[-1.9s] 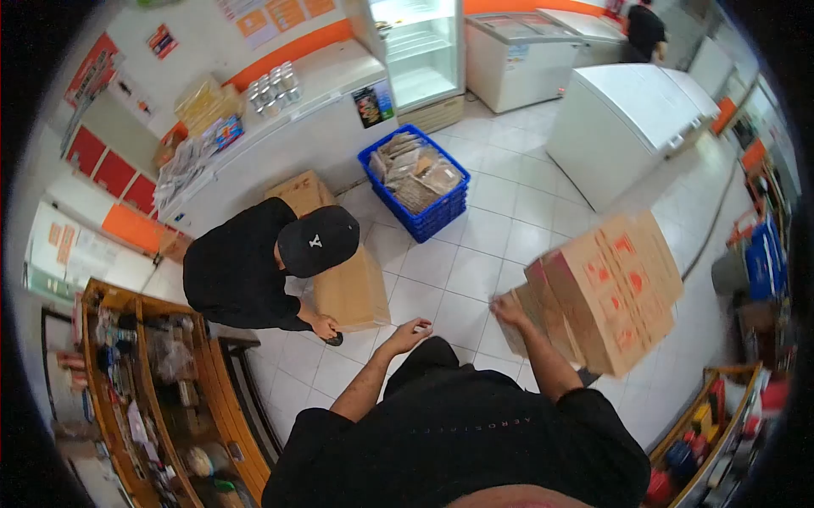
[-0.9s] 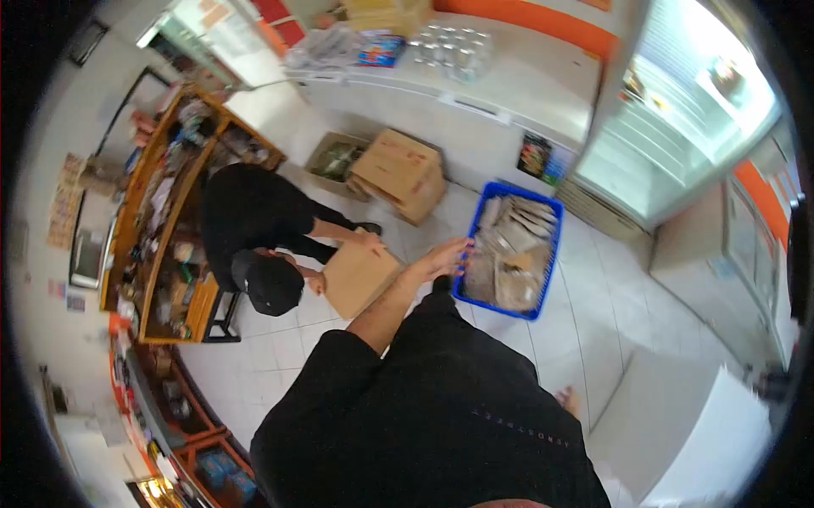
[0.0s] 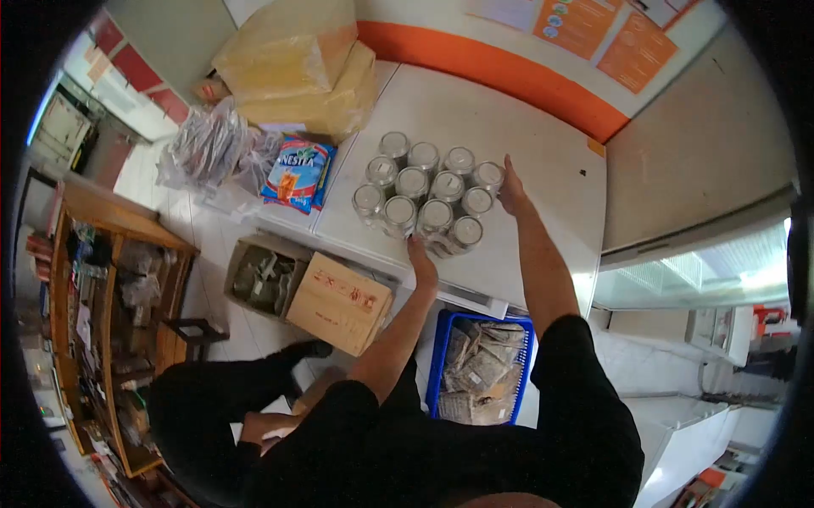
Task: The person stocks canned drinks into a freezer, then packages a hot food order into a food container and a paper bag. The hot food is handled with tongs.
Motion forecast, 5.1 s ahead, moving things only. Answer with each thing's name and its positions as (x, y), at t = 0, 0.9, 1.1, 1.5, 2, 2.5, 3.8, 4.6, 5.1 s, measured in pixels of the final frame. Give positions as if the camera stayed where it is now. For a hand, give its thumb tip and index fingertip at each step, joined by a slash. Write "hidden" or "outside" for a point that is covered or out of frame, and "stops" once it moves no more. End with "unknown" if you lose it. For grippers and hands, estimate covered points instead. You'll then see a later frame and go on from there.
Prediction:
shrink-wrapped six-pack of cans: (460, 198) (479, 255) (436, 149) (395, 137) (375, 150) (356, 262) (545, 456) (662, 426) (690, 441)
shrink-wrapped six-pack of cans: (452, 235) (456, 304) (415, 206) (393, 192) (379, 190) (383, 266) (525, 428) hidden hidden
shrink-wrapped six-pack of cans: (396, 180) (396, 180) (396, 180) (396, 180) (392, 204) (401, 269) (523, 421) hidden hidden
shrink-wrapped six-pack of cans: (392, 216) (392, 216) (394, 215) (399, 214) (404, 212) (408, 271) (515, 410) hidden hidden
left hand: (411, 241)/(411, 235) (392, 265)/(406, 257) (362, 207)/(351, 193) (307, 169)/(329, 170) unknown
right hand: (506, 160)/(493, 169) (539, 232)/(522, 225) (499, 114)/(474, 111) (448, 107)/(426, 107) (443, 175)/(428, 187) (435, 243)/(439, 240) (570, 419)/(552, 404) (663, 415)/(651, 406) unknown

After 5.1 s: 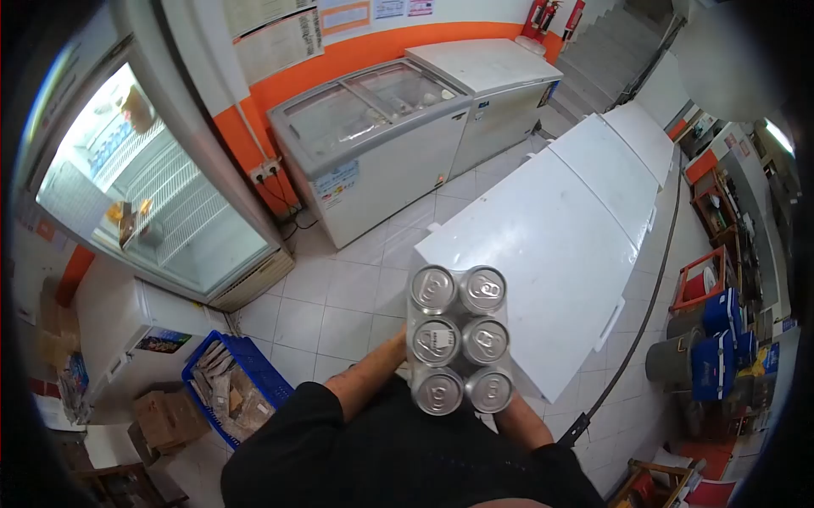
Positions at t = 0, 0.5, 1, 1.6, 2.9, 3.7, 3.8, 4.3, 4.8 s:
shrink-wrapped six-pack of cans: (318, 381) (469, 328) (582, 271) stops
sliding glass freezer lid: (327, 123) (327, 123) (327, 123) (327, 123) hidden (330, 124) (327, 128) (351, 116) (388, 96)

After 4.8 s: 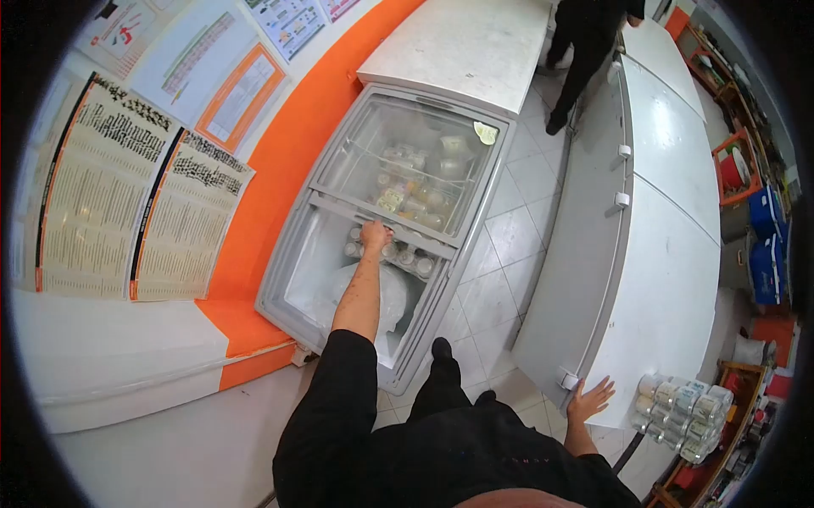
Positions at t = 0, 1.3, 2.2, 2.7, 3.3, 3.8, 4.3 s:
shrink-wrapped six-pack of cans: (703, 423) (703, 423) (683, 413) (621, 408) stops
shrink-wrapped six-pack of cans: (680, 414) (680, 414) (680, 414) (680, 414) (711, 414) (684, 385) (677, 392)
sliding glass freezer lid: (402, 188) (412, 158) stops
left hand: (380, 219)/(388, 231) (660, 397)/(662, 388) (709, 365)/(700, 359) (675, 379)/(668, 366) (726, 404)/(721, 400) (706, 366)/(688, 359) (692, 383)/(672, 376)

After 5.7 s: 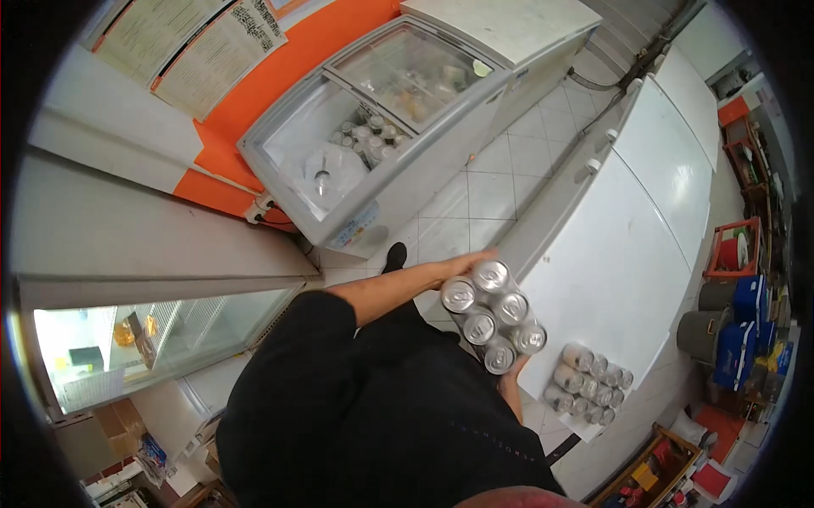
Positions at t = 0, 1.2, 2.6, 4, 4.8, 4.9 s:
shrink-wrapped six-pack of cans: (481, 325) (335, 128) (336, 121) (356, 131) hidden hidden
shrink-wrapped six-pack of cans: (493, 315) (335, 124) (348, 136) (350, 150) (338, 126) (338, 118)
left hand: (496, 250)/(503, 277) (308, 138)/(319, 136) (330, 147)/(347, 153) (329, 126)/(340, 133) (324, 126)/(326, 129) (334, 125)/(332, 130)
right hand: (534, 329)/(518, 314) (355, 100)/(354, 105) (349, 106)/(349, 109) (353, 129)/(369, 125) (333, 106)/(340, 103) (318, 109)/(324, 102)

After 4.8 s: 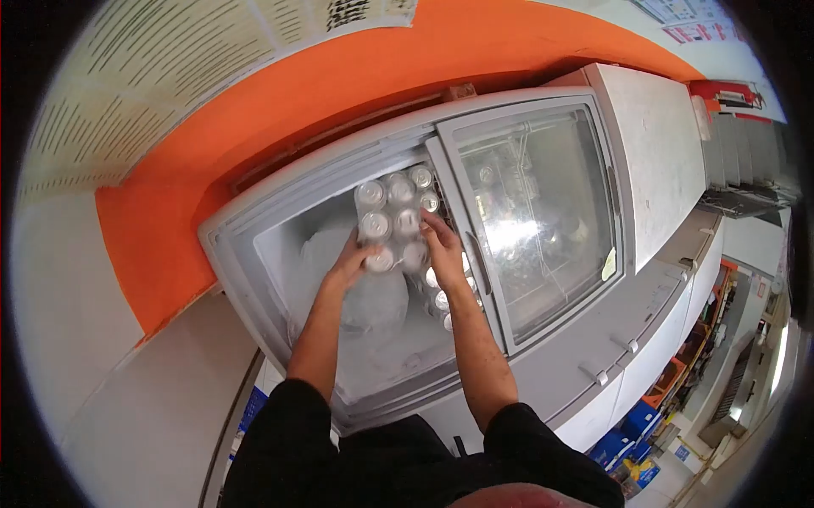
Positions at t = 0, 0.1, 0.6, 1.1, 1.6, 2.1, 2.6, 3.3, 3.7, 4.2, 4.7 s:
shrink-wrapped six-pack of cans: hidden hidden hidden (508, 500) (508, 500) (508, 500) (508, 500) (508, 500) (514, 498) (499, 478) (498, 475)
shrink-wrapped six-pack of cans: (394, 222) (401, 209) (416, 204) (416, 204) (416, 204) (416, 204) (416, 204) hidden hidden hidden hidden
shrink-wrapped six-pack of cans: hidden hidden hidden outside (495, 500) (507, 474) (409, 272) (415, 208) stops
left hand: (383, 251)/(373, 225) (395, 240)/(380, 217) (412, 233)/(389, 217) (488, 407)/(490, 395) (509, 500)/(513, 489) (500, 494)/(499, 471) (400, 296)/(404, 272) (410, 209)/(390, 198) (472, 413)/(465, 396) (501, 478)/(504, 470) (487, 497)/(487, 472)
right hand: (418, 234)/(425, 211) (401, 265)/(410, 235) (467, 434)/(469, 422) outside outside/(492, 505) (505, 502)/(508, 491) (470, 441)/(466, 436) (460, 451)/(459, 449) outside (514, 495)/(506, 494) (505, 496)/(506, 486)

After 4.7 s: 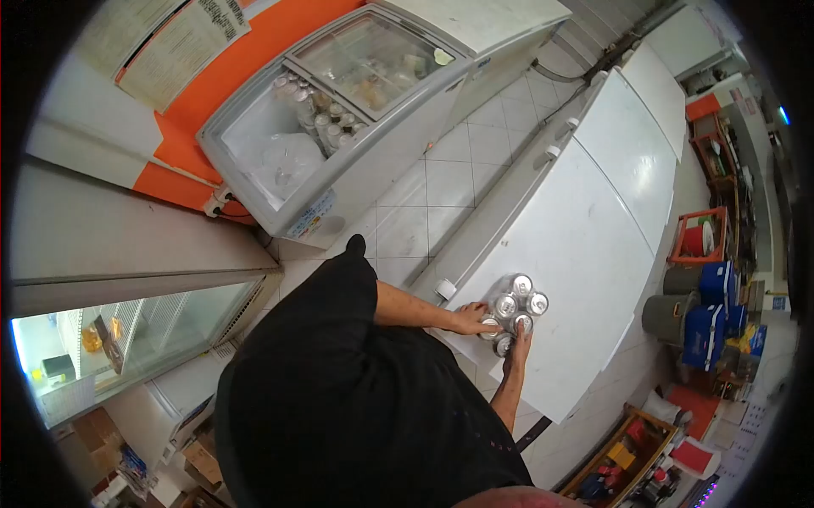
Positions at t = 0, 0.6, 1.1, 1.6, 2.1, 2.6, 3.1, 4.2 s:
shrink-wrapped six-pack of cans: (513, 315) (314, 126) (327, 114) (311, 102) (311, 102) (311, 102) hidden hidden
sliding glass freezer lid: (371, 61) (371, 61) (371, 61) (362, 63) (354, 66) (272, 116) (258, 139) hidden
left hand: (497, 333)/(485, 305) (307, 136)/(306, 135) (331, 118)/(318, 125) (325, 77)/(309, 80) (322, 87)/(305, 87) (247, 157)/(228, 150) (251, 229)/(234, 229) outside
right hand: (521, 321)/(523, 315) (343, 132)/(355, 120) (384, 182)/(387, 185) (374, 186)/(378, 187) (398, 220)/(402, 220) (408, 266)/(411, 266) (408, 257)/(409, 260) (302, 448)/(304, 441)

